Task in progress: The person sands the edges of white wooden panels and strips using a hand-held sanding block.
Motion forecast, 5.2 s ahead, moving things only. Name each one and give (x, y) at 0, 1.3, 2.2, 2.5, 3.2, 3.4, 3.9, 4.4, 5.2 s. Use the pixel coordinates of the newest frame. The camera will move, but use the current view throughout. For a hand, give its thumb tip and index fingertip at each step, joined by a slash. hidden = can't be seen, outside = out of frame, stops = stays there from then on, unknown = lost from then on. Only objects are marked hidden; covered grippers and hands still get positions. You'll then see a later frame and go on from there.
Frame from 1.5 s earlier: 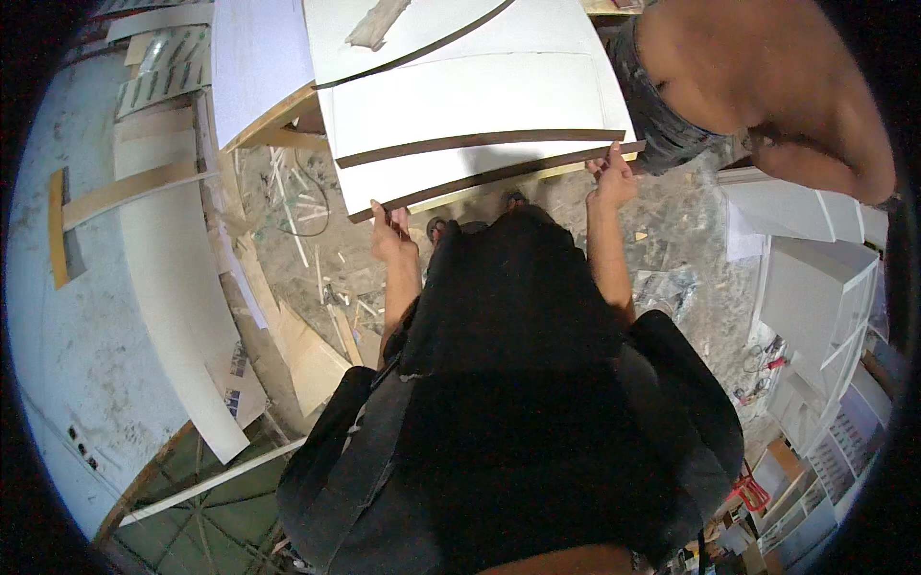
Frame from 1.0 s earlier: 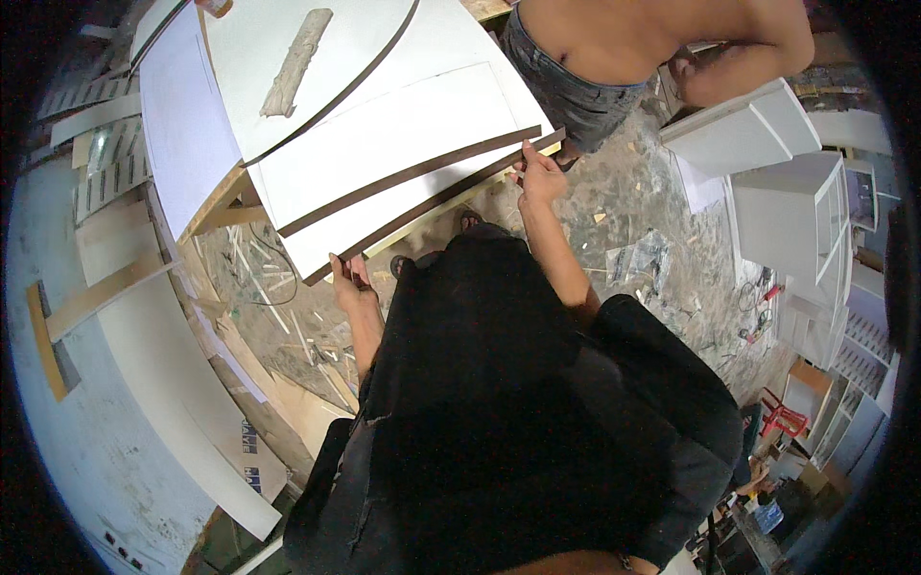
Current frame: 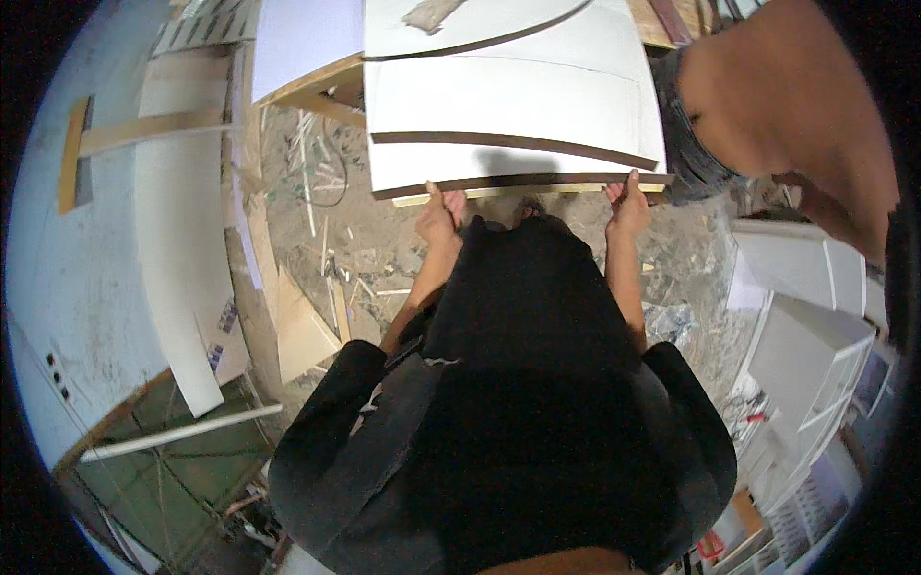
left hand: (429, 182)/(447, 189) (471, 174)/(489, 190) (450, 180)/(472, 188) (462, 181)/(478, 189) (487, 183)/(484, 195) (489, 181)/(484, 200) (488, 181)/(485, 203) (462, 170)/(471, 181) (475, 174)/(474, 191)
right hand: (635, 172)/(625, 184) (603, 169)/(595, 176) (643, 181)/(648, 186) (656, 184)/(653, 186) (593, 182)/(623, 171) (539, 185)/(541, 163) (588, 182)/(604, 152) (641, 172)/(640, 182) (660, 177)/(672, 184)

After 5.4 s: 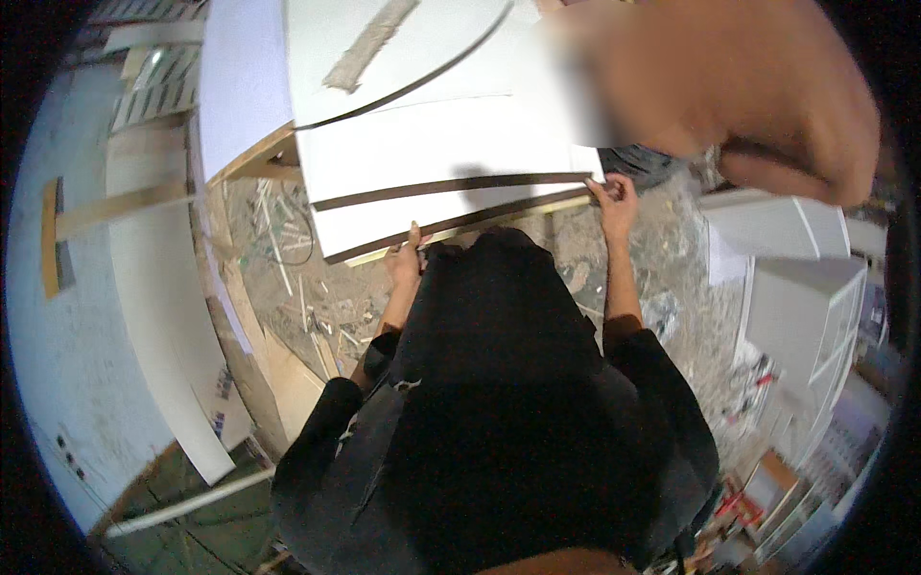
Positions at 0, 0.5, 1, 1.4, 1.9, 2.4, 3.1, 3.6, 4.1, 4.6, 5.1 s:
cloth-wrapped sanding block: (370, 42) (370, 42) (376, 40) (444, 143) (386, 229) (491, 210) (415, 287) (398, 246) (482, 235) (392, 230) (544, 233)
straight brown edge strip: (466, 218) (451, 225) (446, 236) (438, 243) (465, 217) (447, 224) (433, 229) (464, 219) (455, 219) (472, 215) (473, 215)
left hand: (416, 223)/(416, 239) (401, 238)/(406, 244) (363, 264)/(358, 258) (349, 246)/(361, 250) (355, 222)/(371, 228) (348, 229)/(360, 235) (352, 236)/(360, 251) (356, 244)/(363, 252) (354, 242)/(361, 254) (354, 249)/(362, 257) (340, 237)/(352, 257)
right hand: (591, 183)/(605, 181) (573, 162)/(602, 147) (362, 44)/(405, 18) (433, 159)/(487, 124) (370, 239)/(397, 242) (470, 213)/(486, 231) (407, 287)/(413, 289) (375, 255)/(389, 265) (465, 232)/(475, 249) (374, 246)/(390, 257) (547, 217)/(555, 216)

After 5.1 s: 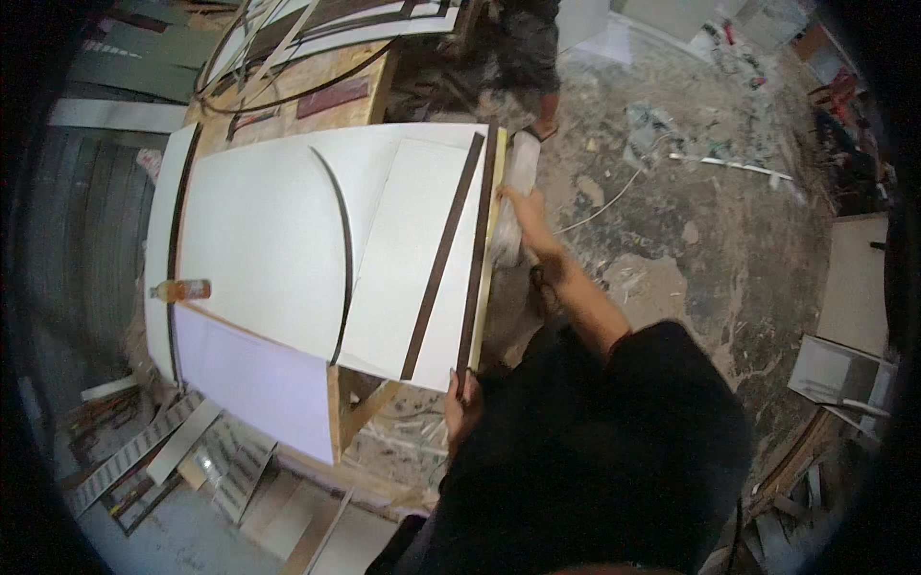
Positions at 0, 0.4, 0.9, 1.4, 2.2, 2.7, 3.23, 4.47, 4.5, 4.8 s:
cloth-wrapped sanding block: (515, 194) (498, 186) (500, 175) (516, 125) (477, 155) (479, 182) (499, 197) (482, 343) (477, 360) (456, 382)
straight brown edge strip: (479, 252) (476, 254) (479, 251) (481, 247) (478, 258) (480, 250) (478, 273) stops
left hand: (447, 378)/(471, 376) (443, 378)/(465, 370) (451, 367)/(476, 350) (445, 323)/(474, 305) (503, 236)/(492, 228) (465, 238)/(494, 222) (416, 390)/(425, 391) (429, 372)/(432, 365) (430, 371)/(433, 364) (440, 373)/(447, 365)
right hand: (501, 186)/(504, 180) (485, 176)/(493, 178) (485, 162)/(494, 166) (511, 136)/(517, 137) (486, 177)/(501, 169) (485, 196)/(501, 187) (494, 197)/(513, 192) (479, 347)/(497, 331) (477, 364)/(494, 348) (477, 397)/(482, 378)

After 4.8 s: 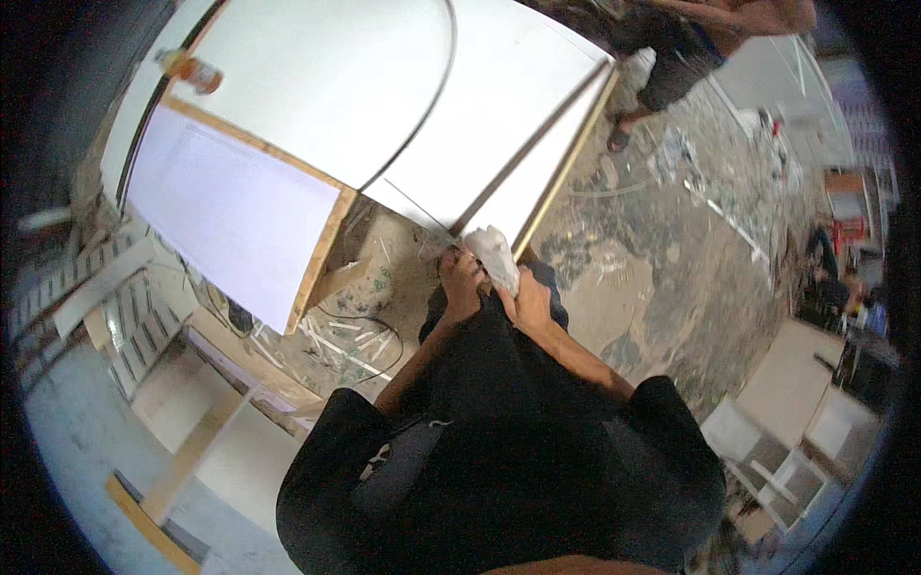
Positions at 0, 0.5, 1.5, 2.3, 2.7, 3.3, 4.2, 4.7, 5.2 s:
cloth-wrapped sanding block: (494, 259) (387, 101) (357, 71) stops
straight brown edge strip: (560, 170) (560, 170) (562, 142) (587, 120) (570, 134) (564, 133) (557, 140) (556, 132) (556, 132)
white wooden panel: (492, 132) (492, 132) (484, 126) (511, 102) (497, 119) (501, 106) (496, 113) stops
thin white stick: hidden hidden hidden hidden (570, 186) (585, 101) (586, 89) (596, 80) (468, 44)
left hand: (464, 249)/(470, 245) (476, 240)/(482, 241) (447, 301)/(472, 245) (507, 231)/(514, 210) (490, 232)/(502, 217) (488, 225)/(501, 212) (499, 217)/(517, 199) (480, 267)/(477, 259) (394, 150)/(383, 143)
right hand: (502, 286)/(514, 268) (397, 83)/(406, 81) (558, 154)/(553, 160) (514, 133)/(506, 125) (599, 194)/(600, 187) (578, 97)/(569, 103) (575, 95)/(573, 97) (590, 90)/(593, 97) (455, 52)/(464, 54)

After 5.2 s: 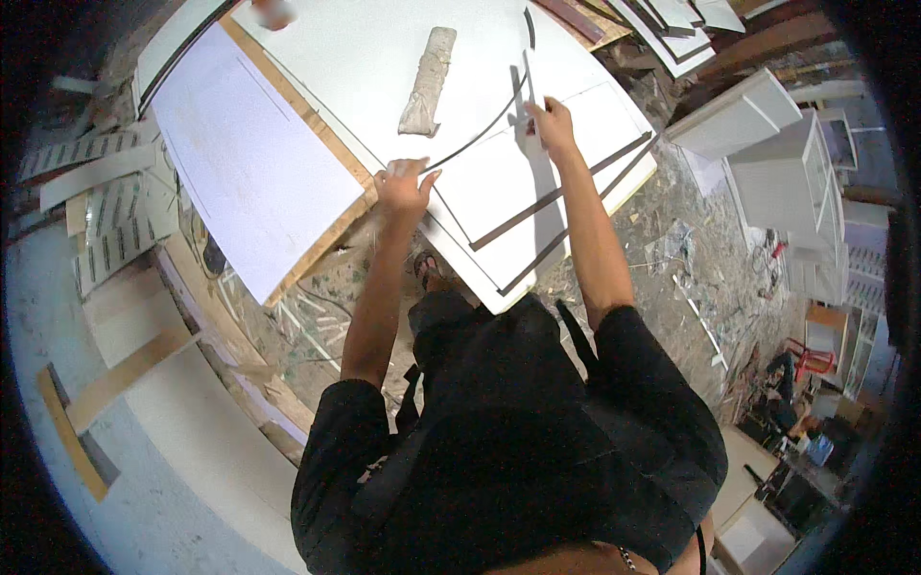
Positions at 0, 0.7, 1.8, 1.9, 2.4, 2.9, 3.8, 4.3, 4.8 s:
curved brown edge strip: (497, 119) (571, 179) (599, 241) (593, 242) (590, 258) (693, 186) (753, 173) (661, 178) (603, 225)
thin white stick: (537, 98) (516, 74) stops
left hand: (433, 172)/(425, 160) (437, 290)/(439, 280) (472, 324)/(467, 322) (469, 320)/(469, 318) (489, 308)/(494, 298) (532, 307)/(532, 293) (578, 284)/(570, 271) (586, 294)/(579, 289) (550, 279)/(549, 283)
right hand: (524, 103)/(529, 106) (602, 135)/(592, 121) (637, 204)/(631, 206) (632, 206)/(632, 211) (614, 229)/(613, 232) (735, 144)/(719, 158) (751, 167)/(748, 166) (726, 133)/(728, 122) (676, 164)/(677, 164)

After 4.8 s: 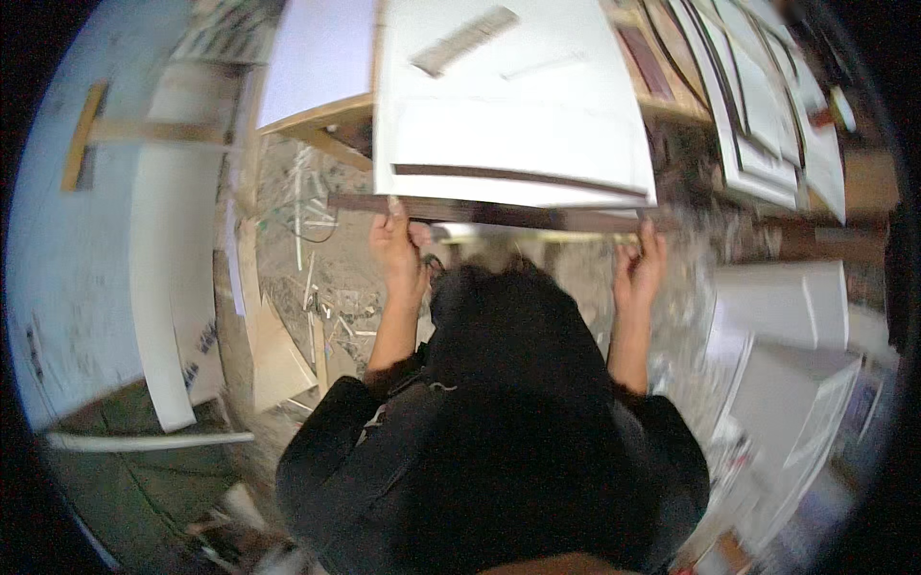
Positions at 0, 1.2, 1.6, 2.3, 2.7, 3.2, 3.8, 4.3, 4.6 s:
curved brown edge strip: (504, 214) (504, 245) (510, 243) stops
left hand: (399, 202)/(404, 213) (423, 242)/(419, 246) (414, 240)/(414, 246) (405, 237)/(407, 241) stops
right hand: (646, 228)/(649, 233) (605, 238)/(600, 247) (605, 239)/(600, 245) (605, 237)/(598, 241) (607, 235)/(601, 239) stops

